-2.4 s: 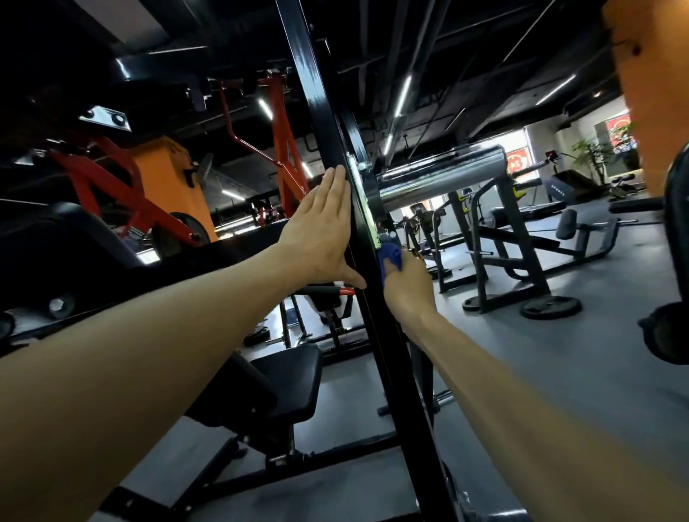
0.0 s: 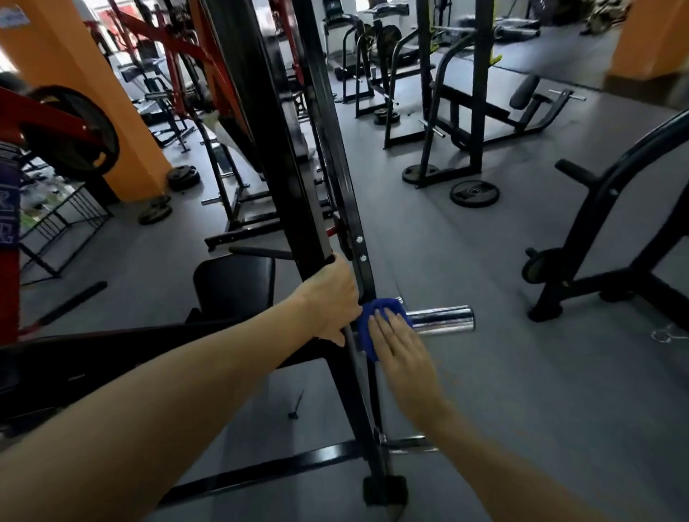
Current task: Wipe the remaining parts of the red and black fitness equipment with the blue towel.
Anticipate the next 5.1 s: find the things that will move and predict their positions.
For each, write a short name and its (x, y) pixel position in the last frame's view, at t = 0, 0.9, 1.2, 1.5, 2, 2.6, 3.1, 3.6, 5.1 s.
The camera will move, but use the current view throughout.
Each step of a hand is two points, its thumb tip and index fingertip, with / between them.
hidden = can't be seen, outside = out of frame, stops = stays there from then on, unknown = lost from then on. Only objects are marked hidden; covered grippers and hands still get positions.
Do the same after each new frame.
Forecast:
blue towel: (380, 323) (297, 49) outside outside outside outside outside outside outside
left hand: (341, 336)/(324, 294) (251, 16)/outside outside outside outside outside outside outside outside
right hand: (384, 366)/(376, 323) (295, 57)/(288, 31) outside outside outside outside outside outside outside

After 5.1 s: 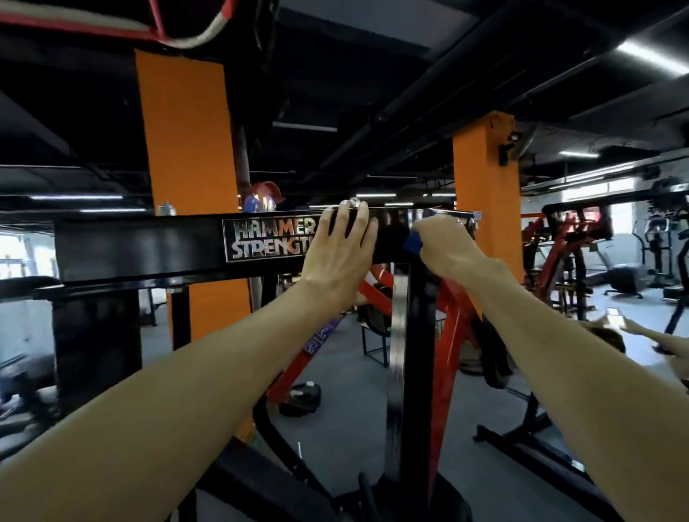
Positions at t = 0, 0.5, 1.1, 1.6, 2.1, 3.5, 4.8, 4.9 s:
blue towel: (415, 242) (417, 260) (420, 281) (412, 274) (413, 282) outside outside outside

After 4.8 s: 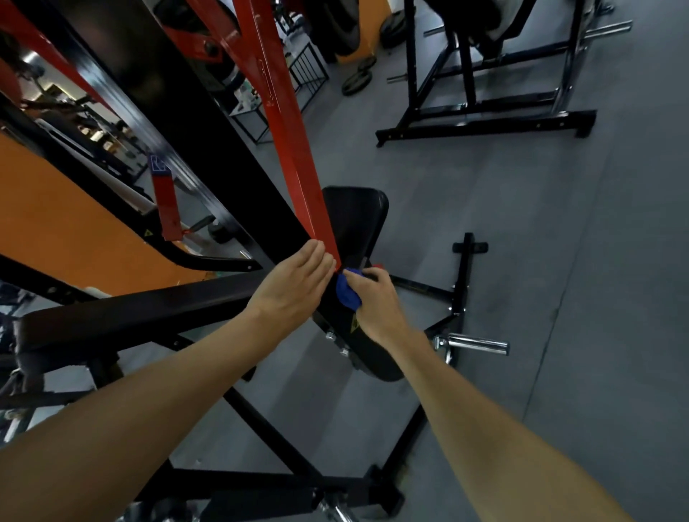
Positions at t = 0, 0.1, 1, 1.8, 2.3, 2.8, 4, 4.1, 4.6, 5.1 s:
blue towel: (349, 290) (347, 293) (347, 321) (384, 346) (378, 341) (406, 354) (457, 319) (442, 328) (441, 352) (440, 348)
left hand: (311, 292)/(337, 255) (310, 292)/(335, 255) (307, 293)/(335, 256) (334, 312)/(349, 258) (344, 329)/(379, 293) (373, 335)/(389, 306) (422, 349)/(407, 326) (424, 345)/(411, 325) (424, 341)/(415, 334) (425, 343)/(416, 331)
right hand: (349, 294)/(344, 280) (353, 298)/(345, 286) (354, 343)/(349, 328) (397, 357)/(381, 344) (380, 339)/(369, 339) (418, 357)/(394, 344) (468, 319)/(454, 319) (455, 328)/(442, 328) (444, 348)/(438, 352) (444, 344)/(443, 346)

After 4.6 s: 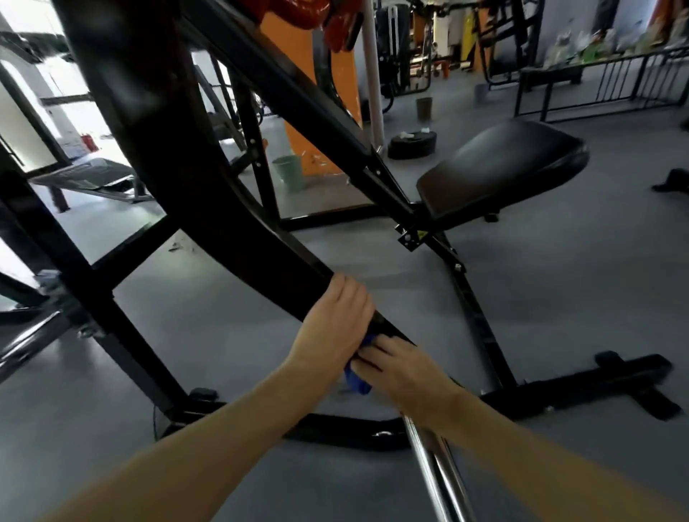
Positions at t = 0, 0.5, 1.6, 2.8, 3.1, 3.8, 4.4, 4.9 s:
blue towel: (360, 368) (367, 363) (427, 364) (426, 401) (445, 393) (422, 351) (350, 352) (235, 426)
left hand: (354, 315)/(356, 289) (348, 315)/(359, 283) (349, 354)/(375, 297) (389, 380)/(437, 354) (425, 381)/(431, 357) (393, 380)/(397, 352) (295, 386)/(311, 367) (162, 457)/(172, 427)
right hand: (370, 367)/(357, 363) (381, 368)/(377, 368) (446, 378)/(433, 354) (440, 410)/(433, 399) (456, 398)/(448, 391) (429, 373)/(419, 348) (361, 367)/(342, 353) (230, 433)/(231, 416)

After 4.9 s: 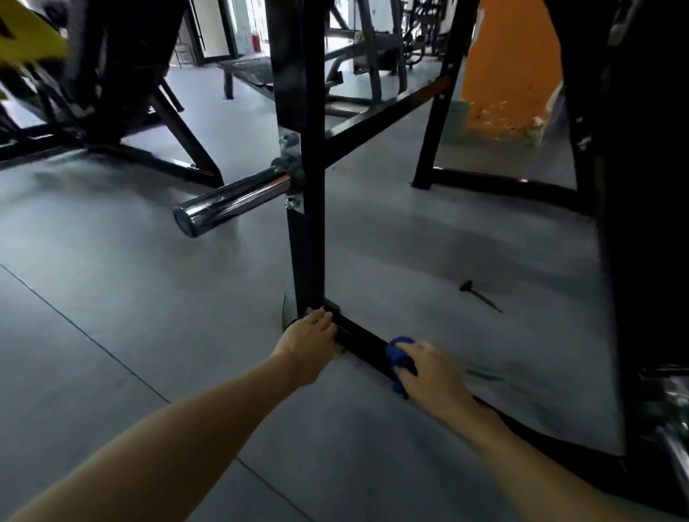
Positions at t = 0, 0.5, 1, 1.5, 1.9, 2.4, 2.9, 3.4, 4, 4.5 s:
blue towel: (401, 358) (339, 311) (331, 313) (434, 377) (592, 442) (603, 460) (563, 366) outside outside outside
left hand: (321, 350)/(331, 326) (304, 280)/(331, 265) (310, 280)/(319, 275) (407, 388)/(429, 354) (499, 458)/(513, 405) (491, 461)/(511, 409) (539, 389)/(536, 373) outside outside outside
right hand: (397, 364)/(396, 346) (333, 322)/(338, 302) (330, 328)/(325, 314) (448, 394)/(442, 388) (590, 470)/(598, 465) (592, 484)/(594, 477) (564, 392)/(562, 379) outside outside outside

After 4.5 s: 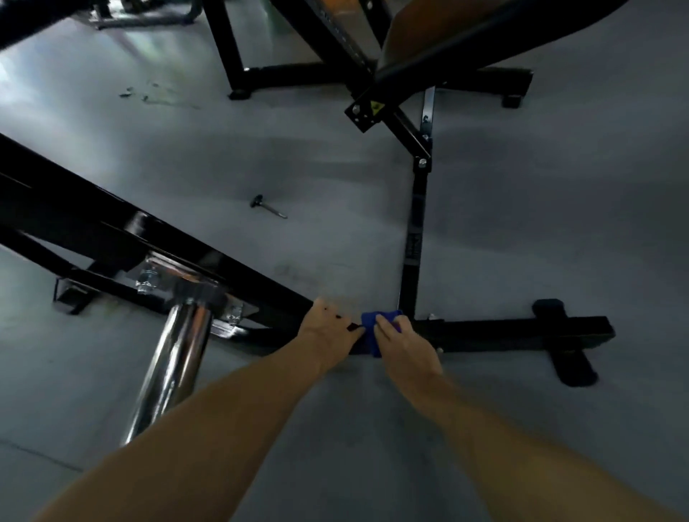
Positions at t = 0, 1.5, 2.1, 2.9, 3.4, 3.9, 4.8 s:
blue towel: (378, 328) (580, 357) (585, 345) hidden hidden hidden hidden
left hand: (351, 343)/(363, 320) (504, 383)/(533, 333) (509, 352)/(527, 302) unknown
right hand: (385, 345)/(373, 317) (621, 412)/(606, 375) (600, 354)/(596, 347) unknown

